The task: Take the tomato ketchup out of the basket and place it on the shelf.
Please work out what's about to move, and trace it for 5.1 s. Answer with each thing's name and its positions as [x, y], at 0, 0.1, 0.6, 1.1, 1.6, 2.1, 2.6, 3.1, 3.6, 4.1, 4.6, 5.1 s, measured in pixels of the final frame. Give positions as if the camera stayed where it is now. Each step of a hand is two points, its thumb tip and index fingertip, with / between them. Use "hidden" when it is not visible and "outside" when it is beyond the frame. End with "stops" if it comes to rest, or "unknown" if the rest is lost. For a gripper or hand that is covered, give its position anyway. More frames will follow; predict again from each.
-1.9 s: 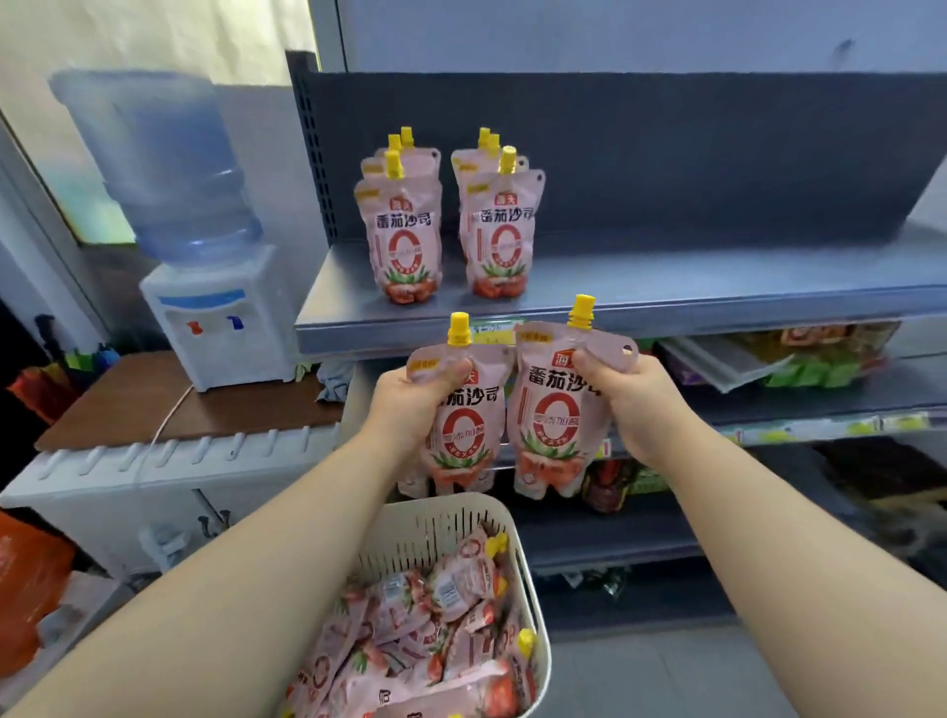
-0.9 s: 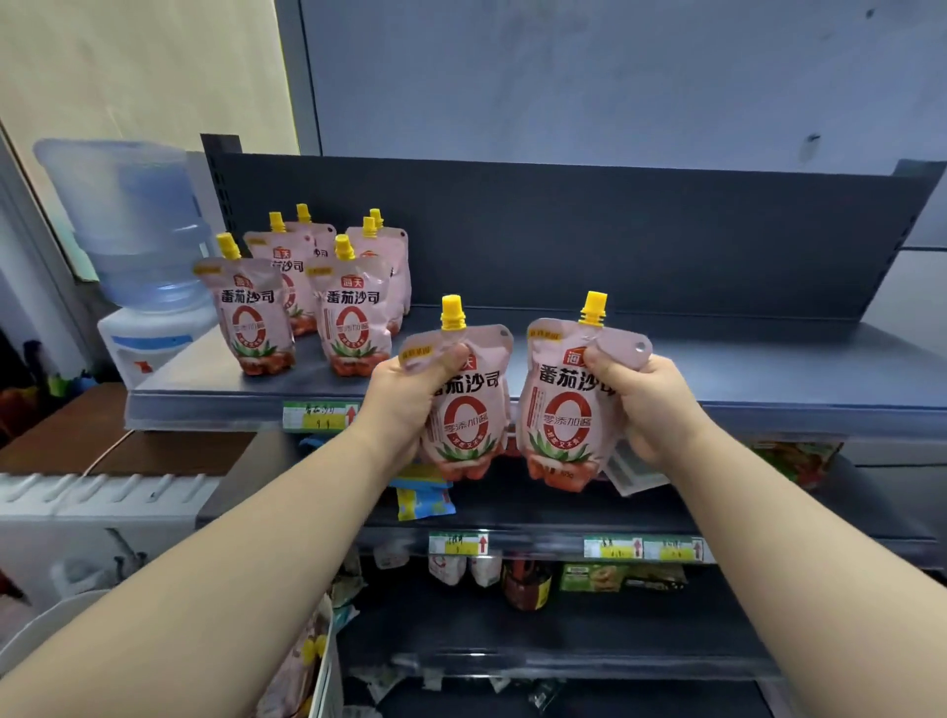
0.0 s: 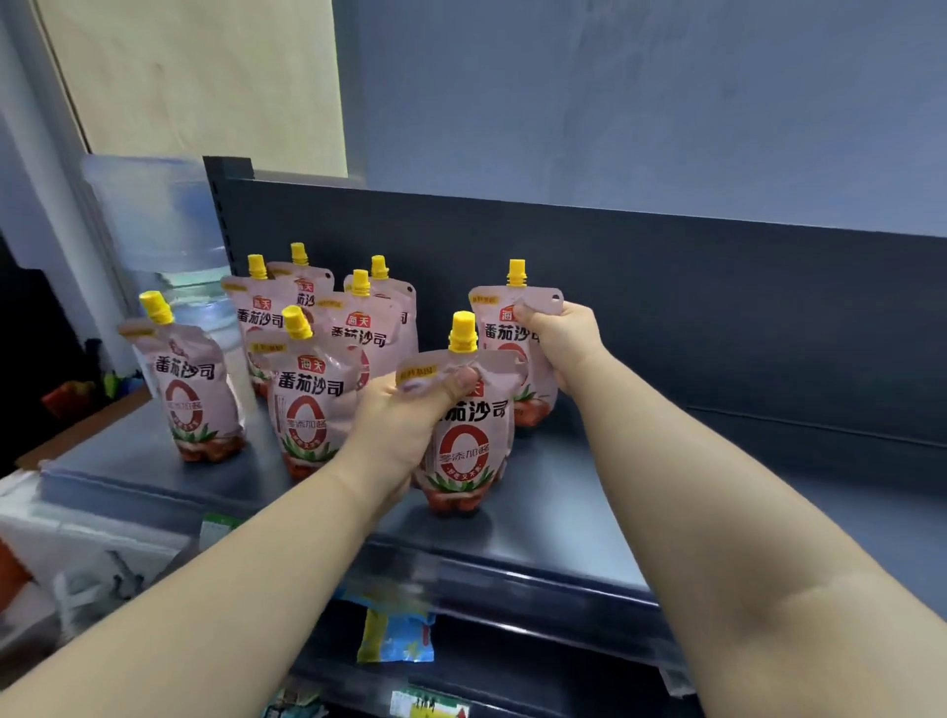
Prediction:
pink ketchup pouch with yellow cap: [468, 431] [478, 415] [479, 406] [473, 379] [466, 363] [473, 372] [471, 373] [471, 373] [471, 373] hidden hidden hidden
pink ketchup pouch with yellow cap: [516, 343] [508, 333] [479, 329] [494, 325] [493, 324] [494, 324] [479, 293] [479, 293] [479, 293] hidden hidden hidden
left hand: [472, 374]/[478, 376] [485, 363]/[492, 366] [489, 365]/[489, 345] [461, 330]/[461, 325] [446, 316]/[461, 317] [456, 323]/[470, 319] [451, 312]/[445, 276] [345, 442]/[363, 376] outside/[37, 670] outside outside outside
right hand: [512, 307]/[512, 311] [504, 297]/[505, 301] [485, 305]/[485, 306] [487, 378]/[494, 368] [490, 369]/[497, 364] [491, 373]/[501, 364] [523, 370]/[542, 345] [442, 391]/[463, 334] outside/[70, 662] outside outside outside

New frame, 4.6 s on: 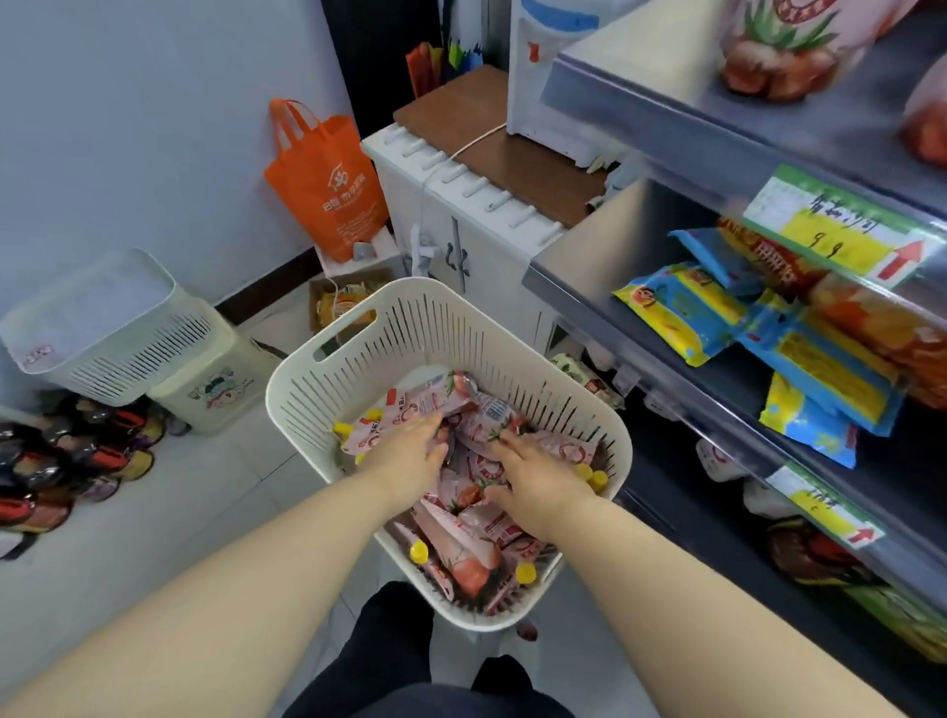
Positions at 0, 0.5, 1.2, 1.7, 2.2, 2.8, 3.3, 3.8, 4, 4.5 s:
pink ketchup pouch with yellow cap: [414, 410] [414, 410] [448, 410] [457, 400] [454, 394] [444, 402] [429, 433] [422, 435] [418, 436] [391, 426]
pink ketchup pouch with yellow cap: hidden [418, 481] [511, 456] [487, 467] [462, 455] [480, 438] [472, 454] [475, 454] [475, 454] [483, 466]
left hand: [444, 441]/[440, 406] [387, 450]/[393, 447] [450, 362]/[439, 355] [453, 371]/[441, 356] [459, 337]/[463, 344] [451, 340]/[454, 365] [456, 382]/[464, 374] [439, 368]/[450, 375] [440, 382]/[447, 381] [425, 391]/[425, 386]
right hand: [485, 482]/[491, 435] [413, 511]/[431, 491] [547, 456]/[542, 448] [525, 434]/[524, 455] [481, 402]/[505, 389] [450, 400]/[449, 404] [459, 384]/[456, 387] [461, 394]/[453, 399] [463, 394]/[452, 395] [515, 445]/[545, 459]

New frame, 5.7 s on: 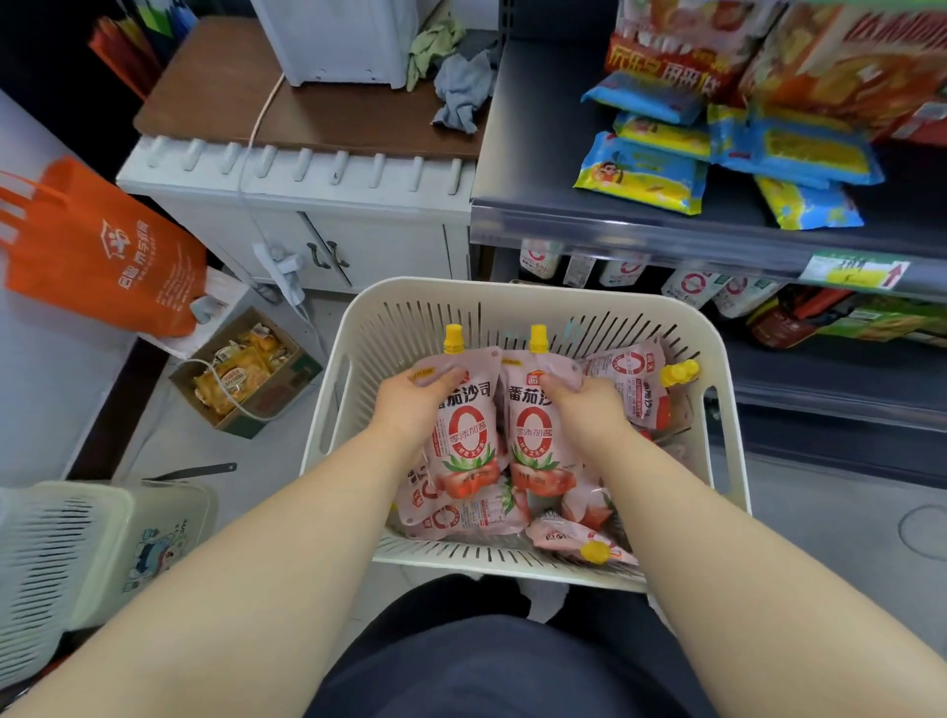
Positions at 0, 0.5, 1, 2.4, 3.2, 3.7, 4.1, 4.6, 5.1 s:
pink ketchup pouch with yellow cap: [463, 422] [693, 267] outside outside outside outside stops
pink ketchup pouch with yellow cap: [540, 422] outside hidden hidden hidden hidden hidden outside outside
left hand: [466, 370]/[460, 370] [745, 181]/[756, 172] unknown
right hand: [540, 374]/[538, 390] outside unknown

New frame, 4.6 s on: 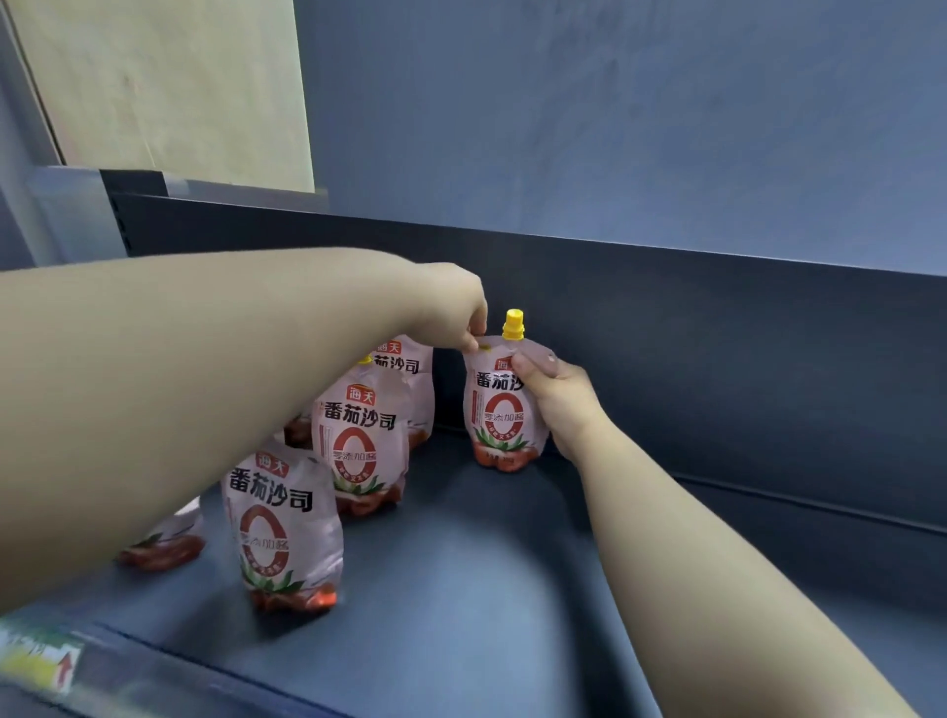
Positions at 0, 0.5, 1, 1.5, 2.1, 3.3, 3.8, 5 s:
pink ketchup pouch with yellow cap: [284, 526] [284, 526] [284, 526] [282, 516] [390, 453] [351, 442] [292, 517] [310, 515]
pink ketchup pouch with yellow cap: [506, 404] [507, 408] [475, 418] stops
left hand: [482, 340]/[482, 326] [478, 319]/[482, 306] [410, 296]/[388, 319] [273, 424]/[299, 403] [285, 503]/[304, 554] [256, 535]/[262, 546] [231, 408]/[253, 418] [213, 458]/[232, 378]
right hand: [511, 357]/[503, 364] [509, 362]/[504, 367] [481, 316]/[510, 270] [271, 460]/[260, 458] [380, 390]/[373, 438] [341, 384]/[340, 395] [272, 440]/[267, 457] [289, 531]/[346, 469]

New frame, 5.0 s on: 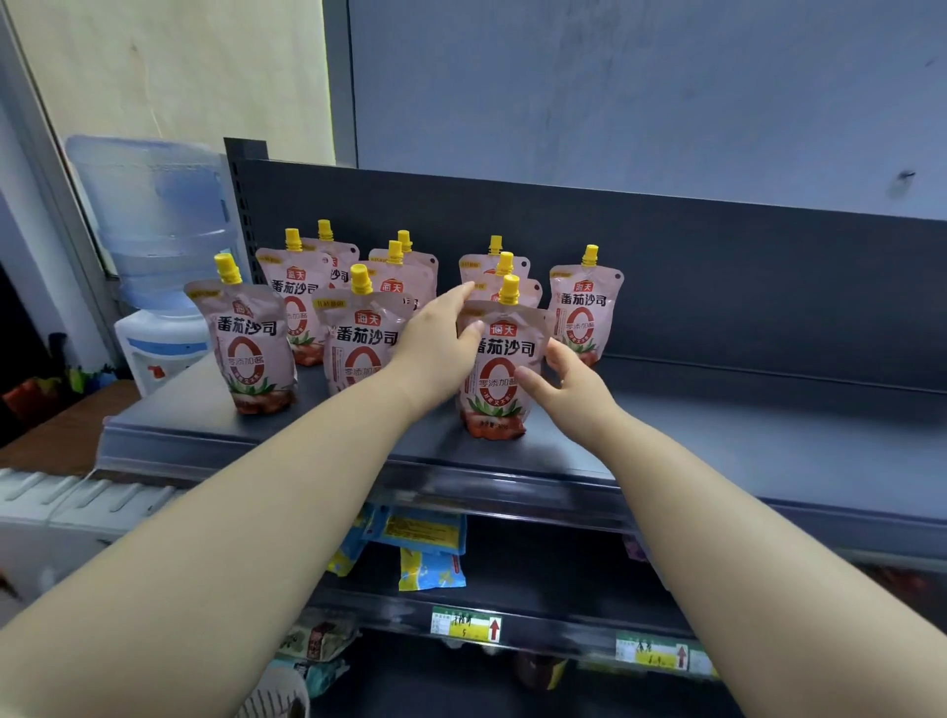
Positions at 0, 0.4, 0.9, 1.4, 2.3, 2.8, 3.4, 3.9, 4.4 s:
left hand: [478, 316]/[468, 273] [492, 416]/[474, 348] [422, 666]/[402, 572] outside outside outside outside outside outside
right hand: [514, 365]/[525, 337] [538, 439]/[560, 370] [439, 684]/[446, 560] outside/[237, 695] outside outside outside outside outside

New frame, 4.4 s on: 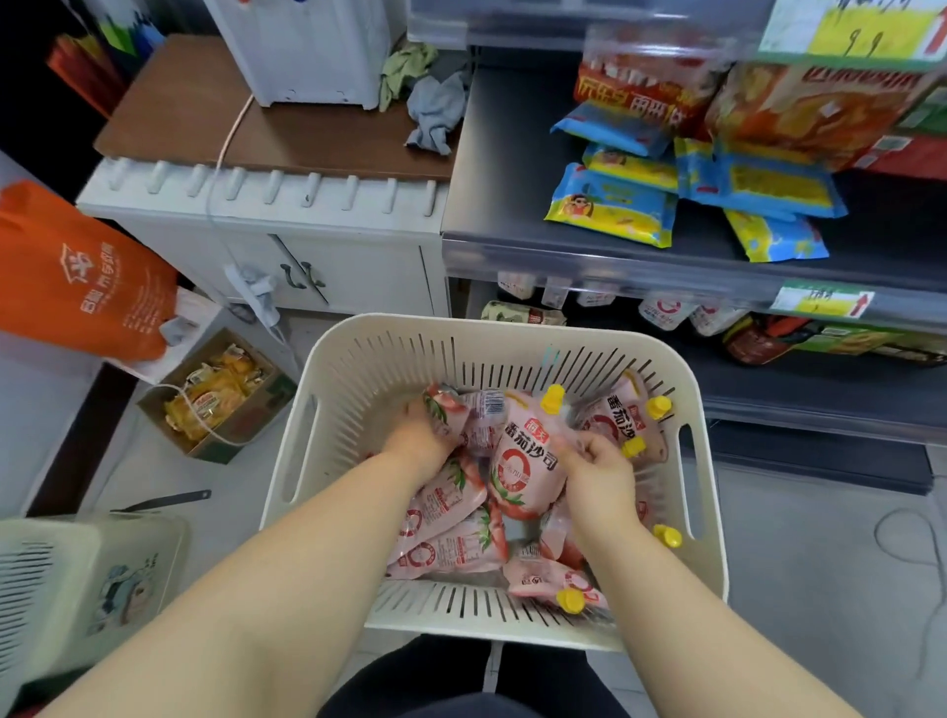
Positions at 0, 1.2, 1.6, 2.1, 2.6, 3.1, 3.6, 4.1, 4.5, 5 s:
pink ketchup pouch with yellow cap: [525, 456] [530, 461] [530, 461] [530, 459] [530, 459] [533, 458] [531, 429] [496, 448] [510, 451] [521, 452]
pink ketchup pouch with yellow cap: [436, 413] [418, 419] [451, 423] [475, 385] [424, 465] [449, 444] [442, 418] [441, 426] [442, 425] [426, 427]
left hand: [458, 429]/[428, 397] [484, 421]/[486, 384] [472, 405]/[482, 387] [464, 372]/[475, 357] [427, 424]/[415, 421] [430, 398]/[427, 416] [433, 389]/[417, 396] [429, 383]/[431, 372] [432, 387]/[434, 380] [398, 381]/[404, 369]
right hand: [553, 431]/[556, 444] [562, 434]/[559, 440] [561, 435]/[559, 443] [561, 430]/[558, 440] [559, 430]/[557, 439] [558, 432]/[554, 440] [562, 405]/[559, 404] [500, 418]/[501, 400] [517, 411]/[512, 413] [529, 409]/[529, 401]

